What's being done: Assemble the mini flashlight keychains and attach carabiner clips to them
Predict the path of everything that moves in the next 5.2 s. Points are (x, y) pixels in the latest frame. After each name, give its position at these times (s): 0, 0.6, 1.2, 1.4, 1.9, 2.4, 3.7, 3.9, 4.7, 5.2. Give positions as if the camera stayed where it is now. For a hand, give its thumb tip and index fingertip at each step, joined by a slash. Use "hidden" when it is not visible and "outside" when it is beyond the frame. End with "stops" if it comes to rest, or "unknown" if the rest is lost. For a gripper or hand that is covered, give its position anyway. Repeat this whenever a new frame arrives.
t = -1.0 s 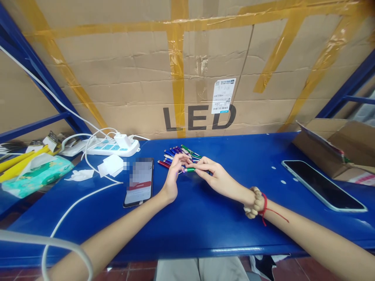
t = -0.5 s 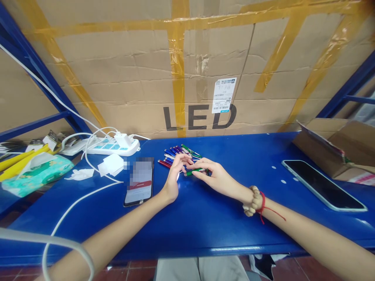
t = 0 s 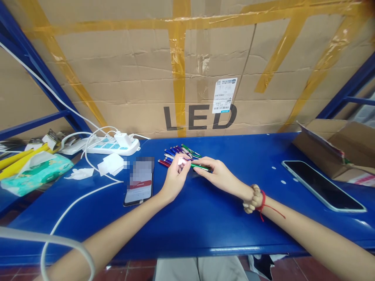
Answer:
green mini flashlight keychain: (200, 166) (194, 171) (188, 178) (188, 177) (188, 182) (187, 183) (246, 146) stops
green mini flashlight keychain: (187, 149) (187, 149) (187, 149) (187, 149) (187, 149) (187, 149) (187, 149) (195, 153) (195, 161) (199, 164)
left hand: (191, 161)/(190, 160) (181, 159)/(184, 158) (178, 159)/(183, 159) (178, 160)/(183, 159) (180, 160)/(185, 159) (179, 161)/(185, 160) (179, 158)/(185, 160) (179, 159)/(185, 160) (188, 157)/(191, 157) (190, 160)/(190, 160)
right hand: (195, 168)/(189, 164) (193, 174)/(183, 169) (193, 180)/(180, 176) (192, 181)/(179, 176) (191, 184)/(179, 181) (193, 184)/(177, 178) (197, 161)/(193, 156) (207, 155)/(212, 162) (198, 163)/(195, 158) (195, 166)/(185, 159)

